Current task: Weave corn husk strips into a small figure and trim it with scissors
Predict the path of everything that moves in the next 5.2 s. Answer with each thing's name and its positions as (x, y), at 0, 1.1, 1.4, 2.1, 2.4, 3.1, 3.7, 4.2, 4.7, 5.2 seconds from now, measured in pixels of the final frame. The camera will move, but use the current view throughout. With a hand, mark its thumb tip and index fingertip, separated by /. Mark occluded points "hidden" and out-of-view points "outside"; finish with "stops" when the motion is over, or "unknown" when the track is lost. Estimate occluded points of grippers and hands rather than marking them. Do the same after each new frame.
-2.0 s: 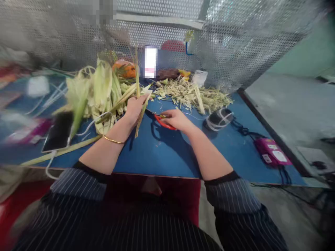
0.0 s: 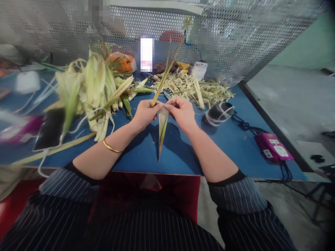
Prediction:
bunch of corn husk strips: (159, 107) (156, 106) (153, 105) (156, 105) (155, 105) (156, 104) (151, 99) (146, 94) (140, 90) (138, 92)
left hand: (163, 106)/(164, 109) (163, 102)/(160, 109) (159, 100)/(156, 107) (161, 103)/(158, 110) (158, 101)/(154, 109) (161, 103)/(157, 111) (158, 99)/(156, 108) unknown
right hand: (164, 105)/(167, 107) (164, 107)/(167, 112) (158, 109)/(164, 107) (162, 108)/(166, 112) (156, 110)/(163, 112) (164, 109)/(166, 113) (166, 110)/(163, 110) (178, 126)/(170, 126) (182, 91)/(181, 100) (163, 111)/(164, 110)

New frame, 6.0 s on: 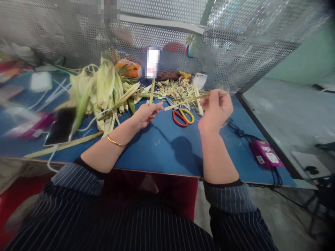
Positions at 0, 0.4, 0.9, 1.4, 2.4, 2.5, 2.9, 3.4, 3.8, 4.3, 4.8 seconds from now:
bunch of corn husk strips: (152, 96) (158, 106) (169, 116) (170, 119) (156, 105) (155, 105) (155, 104) (156, 104) (156, 105) (167, 106) (176, 107)
left hand: (163, 102)/(163, 109) (164, 110)/(166, 112) (172, 118)/(178, 126) (177, 122)/(177, 129) (162, 106)/(164, 106) (161, 105)/(164, 106) (163, 105)/(164, 106) (163, 107)/(164, 108) (163, 107)/(165, 107) (172, 115)/(173, 118) (174, 118)/(174, 123)
right hand: (213, 90)/(211, 94) (187, 103)/(188, 108) (182, 100)/(184, 106) (183, 99)/(184, 104) (162, 119)/(174, 111) (158, 125)/(170, 114) (159, 123)/(168, 115) (161, 121)/(169, 116) (162, 121)/(169, 115) (177, 101)/(175, 109) (169, 110)/(174, 115)

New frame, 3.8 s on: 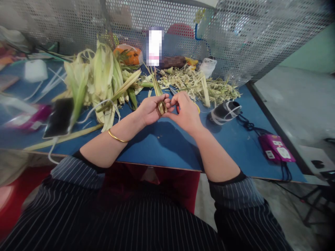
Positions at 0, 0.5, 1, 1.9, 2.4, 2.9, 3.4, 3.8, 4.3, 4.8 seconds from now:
bunch of corn husk strips: (158, 94) (170, 95) (181, 97) (188, 98) (182, 96) (171, 106) (171, 104) (170, 100) (171, 102) (172, 104)
left hand: (166, 97)/(168, 97) (176, 106)/(177, 109) (178, 109)/(178, 115) (178, 107)/(173, 114) (171, 103)/(163, 111) unknown
right hand: (165, 112)/(173, 106) (182, 89)/(179, 99) (173, 100)/(178, 106) (194, 85)/(197, 92) (192, 87)/(196, 91) (179, 95)/(184, 96) (174, 98)/(178, 100) (176, 103)/(179, 98) (177, 99)/(181, 102) (175, 100)/(177, 102)

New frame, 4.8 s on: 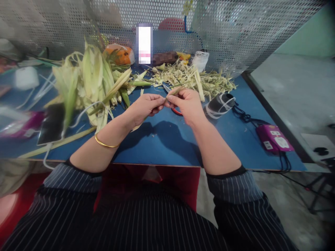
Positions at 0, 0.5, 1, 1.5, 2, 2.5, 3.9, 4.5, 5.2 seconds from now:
red and yellow scissors: (175, 105) (175, 105) (175, 105) (175, 105) (175, 105) (175, 105) (175, 105) (175, 103) (198, 91)
bunch of corn husk strips: (162, 102) (159, 101) (161, 103) (149, 111) (149, 110) (152, 114) (152, 124) (153, 123) (151, 120)
black spool with white cord: (221, 105) (221, 105) (221, 105) (221, 105) (221, 105) (226, 104) (210, 117) (211, 123) (211, 123)
piece of thin wire: hidden hidden hidden hidden hidden hidden (166, 127) (163, 125) (168, 109)
left hand: (166, 100)/(167, 107) (165, 102)/(164, 108) (166, 103)/(167, 108) (159, 99)/(161, 103) (154, 95)/(158, 96) (160, 101)/(162, 104) (167, 113)/(168, 115) (164, 112)/(166, 113) (163, 107)/(165, 109)
right hand: (165, 97)/(168, 99) (163, 99)/(165, 97) (165, 99)/(168, 100) (165, 97)/(165, 96) (197, 102)/(194, 106) (199, 101)/(197, 100) (202, 114)/(218, 105) (186, 102)/(187, 98) (196, 88)/(196, 92)

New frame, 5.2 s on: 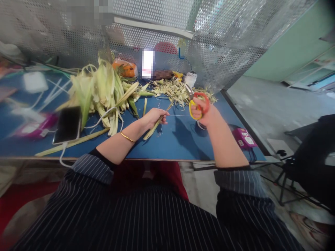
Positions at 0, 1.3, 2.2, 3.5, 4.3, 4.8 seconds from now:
red and yellow scissors: (197, 102) (189, 120) (196, 135) (198, 135) (194, 125) (193, 117)
left hand: (166, 113)/(168, 114) (165, 110)/(167, 112) (163, 109)/(166, 111) (163, 119)/(165, 120) stops
right hand: (191, 100)/(192, 103) (182, 113)/(184, 119) (194, 126)/(187, 134) (193, 124)/(191, 137) (185, 121)/(190, 124) (194, 120)/(196, 116)

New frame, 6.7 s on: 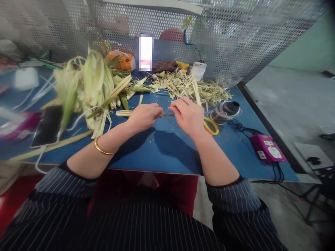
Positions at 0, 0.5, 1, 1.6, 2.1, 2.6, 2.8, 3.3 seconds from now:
bunch of corn husk strips: (149, 114) (152, 107) (152, 118) (150, 107) (153, 110) (152, 120) (155, 117) (151, 113)
piece of thin wire: (167, 112) (165, 107) (168, 116) (161, 106) (161, 110) (168, 118) (171, 117) (162, 110)
left hand: (158, 114)/(160, 117) (159, 105)/(161, 110) (160, 119)/(162, 124) (159, 104)/(159, 111) (158, 108)/(162, 112) (164, 120)/(164, 124) (167, 117)/(168, 120) (159, 111)/(158, 115)
right hand: (170, 106)/(172, 110) (168, 112)/(171, 116) (171, 110)/(173, 114) (165, 112)/(165, 116) (166, 112)/(163, 118) (170, 110)/(171, 114) (171, 110)/(173, 113) (167, 112)/(166, 116)

